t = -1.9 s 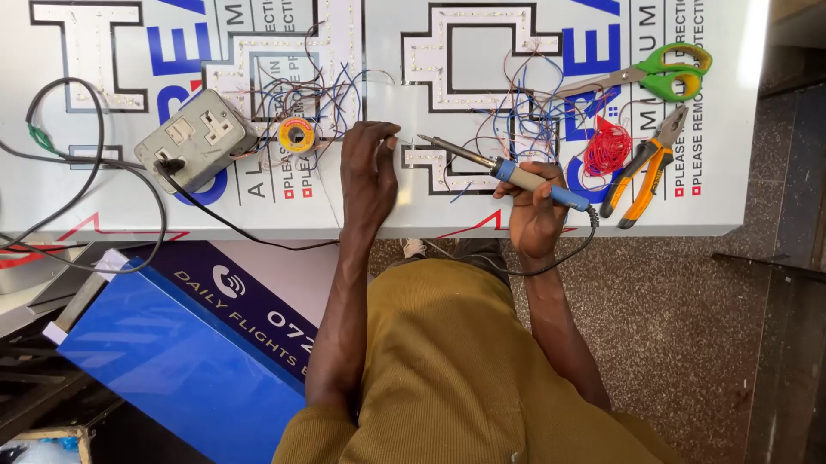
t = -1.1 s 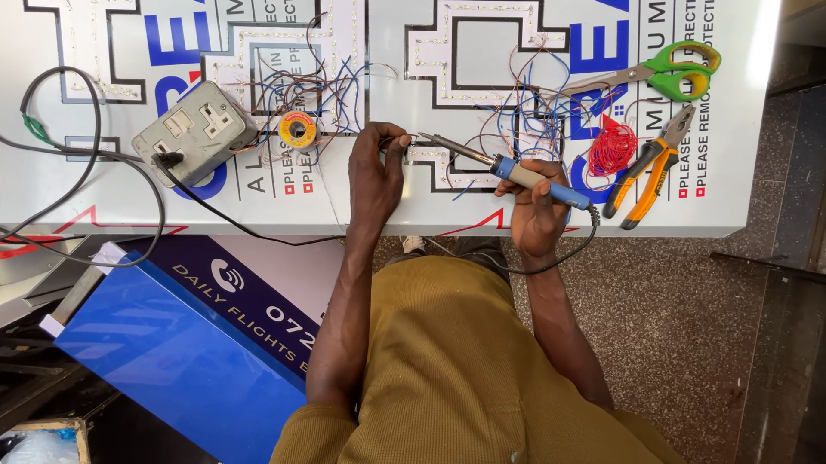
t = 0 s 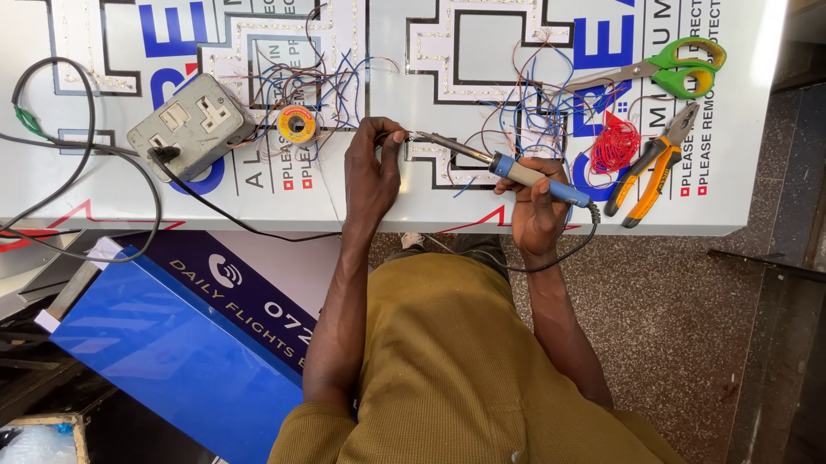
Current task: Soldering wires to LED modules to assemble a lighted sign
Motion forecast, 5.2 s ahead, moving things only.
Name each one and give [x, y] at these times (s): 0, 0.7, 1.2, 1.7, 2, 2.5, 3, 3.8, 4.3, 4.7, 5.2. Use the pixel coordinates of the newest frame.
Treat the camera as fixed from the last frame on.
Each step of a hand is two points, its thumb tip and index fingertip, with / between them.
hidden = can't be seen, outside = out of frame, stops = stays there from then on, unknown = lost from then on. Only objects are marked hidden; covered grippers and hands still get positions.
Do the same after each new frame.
blue and grey soldering iron: [503, 165] [501, 166] [501, 165] [504, 164] [508, 165] [512, 163] [526, 161] [625, 146] [623, 146] [586, 153] [507, 166]
short thin wire: [404, 134] [406, 135] [406, 136] [405, 136] [377, 120] [318, 55] hidden hidden hidden hidden hidden
short thin wire: hidden hidden hidden hidden hidden hidden hidden [543, 56] [511, 58] [397, 124] [406, 142]
left hand: [395, 131]/[396, 130] [400, 132]/[400, 131] [401, 132]/[401, 131] [402, 134]/[401, 133] [371, 117]/[370, 114] [321, 55]/[313, 63] [310, 83]/[316, 80] [516, 84]/[537, 75] [511, 53]/[507, 51] [397, 101]/[372, 89] [401, 143]/[403, 146]
right hand: [546, 181]/[525, 164] [543, 180]/[523, 166] [544, 180]/[523, 164] [549, 179]/[525, 163] [556, 178]/[531, 163] [554, 179]/[534, 161] [569, 177]/[547, 159] [660, 180]/[642, 154] [659, 178]/[641, 152] [625, 178]/[606, 158] [548, 177]/[528, 165]

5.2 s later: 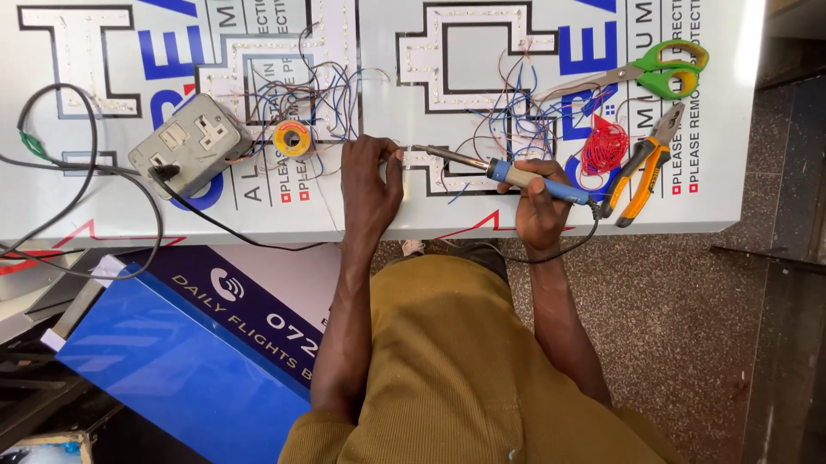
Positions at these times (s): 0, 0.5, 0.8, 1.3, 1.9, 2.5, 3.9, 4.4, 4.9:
blue and grey soldering iron: [499, 170] [495, 165] [488, 170] [487, 170] [485, 169] [484, 169] [494, 163] [531, 155] [621, 139]
short thin wire: [400, 151] [389, 143] [392, 146] [394, 147] [395, 147] [396, 147] [390, 147] [381, 147] [420, 145]
left hand: [395, 152]/[397, 154] [383, 145]/[383, 148] [389, 145]/[388, 148] [391, 148]/[391, 150] [389, 146]/[391, 147] [391, 148]/[393, 149] [382, 145]/[388, 148] [374, 148]/[380, 150] [414, 145]/[418, 143]
right hand: [540, 179]/[521, 168] [533, 183]/[514, 164] [523, 186]/[506, 168] [523, 185]/[506, 169] [521, 187]/[504, 171] [519, 187]/[503, 170] [534, 180]/[515, 160] [577, 173]/[554, 150] [665, 168]/[640, 143]

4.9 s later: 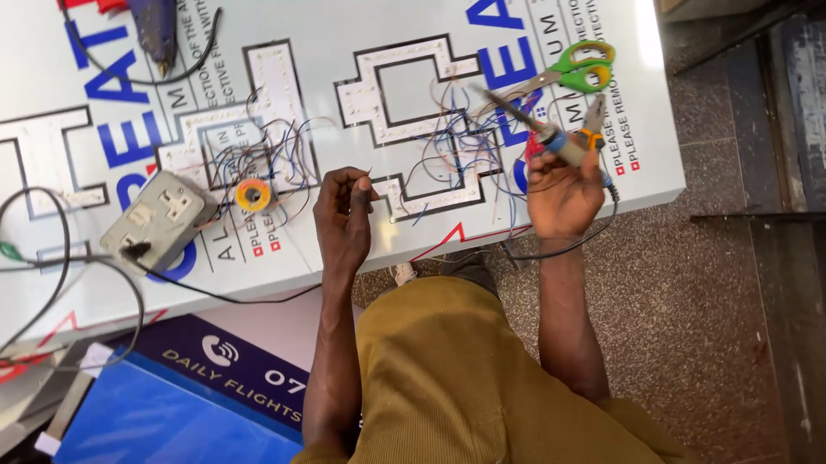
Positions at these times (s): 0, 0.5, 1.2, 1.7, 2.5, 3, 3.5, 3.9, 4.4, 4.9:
blue and grey soldering iron: [552, 138] [558, 139] [485, 139] [513, 143] [457, 168] [394, 157] [405, 147] [425, 138] [431, 137] [412, 137]
orange and black pliers: [592, 133] [592, 133] [592, 133] [608, 144] [510, 217] [443, 211] [452, 198] [472, 190] [513, 152] [580, 143]
short thin wire: [368, 178] [404, 185] [500, 174] [538, 180] [487, 208] [419, 201] [431, 189] [450, 182] [455, 177] [436, 175]
left hand: [362, 179]/[366, 176] [402, 185]/[405, 183] [496, 170]/[497, 175] [535, 182]/[532, 184] [481, 208]/[479, 212] [410, 202]/[411, 206] [427, 192]/[427, 195] [448, 185]/[448, 186] [453, 180]/[449, 181] [440, 175]/[439, 173]
right hand: [597, 155]/[570, 138] [569, 175]/[571, 152] [550, 189]/[546, 151] [614, 160]/[635, 120] [512, 237]/[492, 196] [440, 231]/[425, 188] [450, 220]/[434, 177] [469, 211]/[455, 168] [492, 165]/[513, 123] [445, 202]/[437, 179]

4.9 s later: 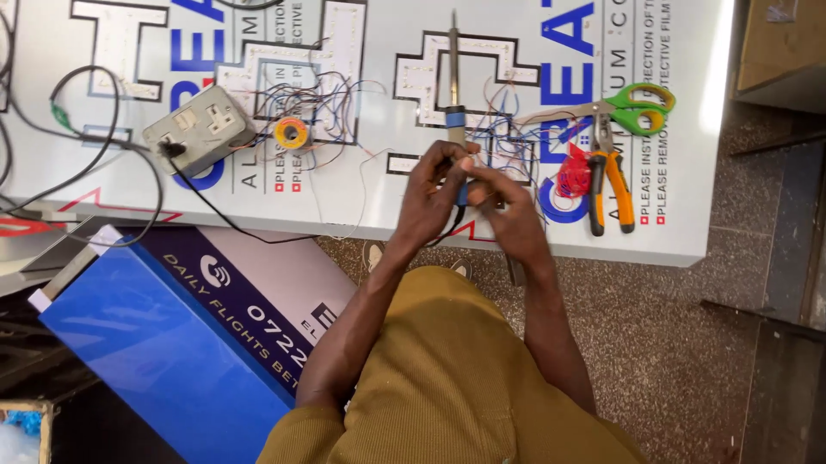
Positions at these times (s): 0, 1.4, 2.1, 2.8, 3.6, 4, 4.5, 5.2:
blue and grey soldering iron: [456, 117] [534, 116] [599, 128] [556, 152] [488, 163] [488, 159] [511, 150] [484, 165]
short thin wire: [467, 160] [521, 177] [432, 181] [412, 159] [400, 163] [404, 159] [416, 148] [385, 149]
left hand: [470, 161]/[470, 160] [526, 179]/[536, 163] [412, 183]/[436, 177] [408, 160]/[410, 151] [392, 159]/[396, 162] [398, 152]/[403, 160] [411, 133]/[410, 133] [382, 148]/[379, 146]
right hand: [467, 190]/[466, 167] [514, 182]/[523, 156] [637, 181]/[606, 159] [592, 185]/[577, 160] [519, 181]/[510, 164] [522, 177]/[513, 160] [544, 172]/[533, 155] [523, 182]/[505, 164]

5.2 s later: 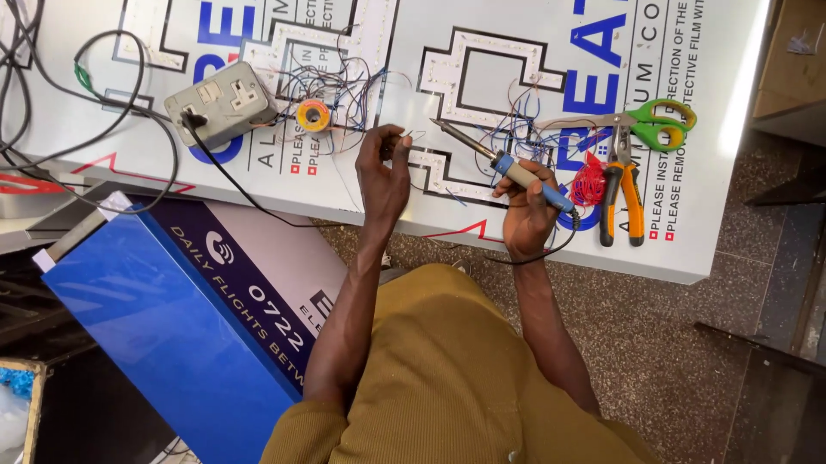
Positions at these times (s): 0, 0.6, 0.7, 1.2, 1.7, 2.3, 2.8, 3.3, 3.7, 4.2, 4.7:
blue and grey soldering iron: [503, 162] [493, 170] [492, 170] [490, 169] [489, 168] [491, 167] [491, 168] [499, 165] [503, 163] [514, 159] [694, 146]
short thin wire: [408, 135] [414, 136] [415, 135] [416, 134] [415, 133] [417, 133] [418, 133] [416, 133] [334, 98] hidden hidden
left hand: [405, 135]/[402, 132] [408, 135]/[408, 135] [408, 135]/[409, 136] [411, 133]/[411, 136] [411, 131]/[411, 134] [413, 131]/[413, 135] [414, 132]/[415, 135] [410, 132]/[410, 135] [330, 95]/[328, 100] [349, 83]/[333, 62] [421, 99]/[422, 95]
right hand: [541, 183]/[524, 164] [529, 188]/[513, 170] [528, 189]/[513, 171] [524, 187]/[509, 171] [522, 188]/[510, 170] [524, 187]/[511, 168] [524, 187]/[511, 169] [536, 184]/[521, 167] [536, 183]/[525, 167] [545, 181]/[534, 160] [725, 185]/[698, 160]

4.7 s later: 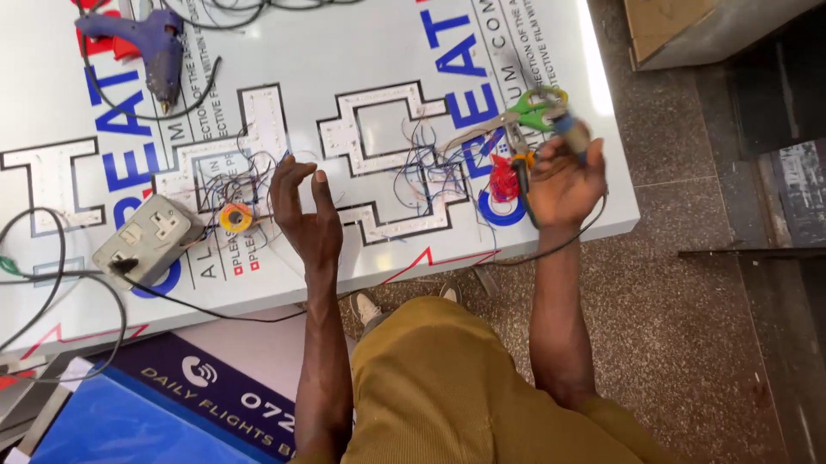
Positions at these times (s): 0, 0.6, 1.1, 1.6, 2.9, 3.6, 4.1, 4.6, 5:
blue and grey soldering iron: [561, 121] [526, 143] [494, 160] [499, 161] [546, 187] [555, 182] [411, 216] [290, 251] [317, 259]
long thin blue wire: hidden hidden hidden hidden [496, 225] [495, 226] [380, 251] [261, 313] [286, 319]
left hand: [314, 172]/[314, 168] [407, 183]/[409, 182] [443, 192]/[444, 192] [438, 197]/[441, 195] [483, 237]/[495, 234] [448, 223]/[444, 222] [333, 257]/[332, 252] [192, 344]/[202, 338] [210, 339]/[220, 336]
right hand: [600, 143]/[570, 131] [532, 170]/[537, 153] [483, 196]/[496, 172] [484, 198]/[497, 173] [545, 227]/[547, 201] [537, 225]/[534, 209] [411, 254]/[410, 253] [302, 285]/[299, 288] [332, 297]/[336, 292]

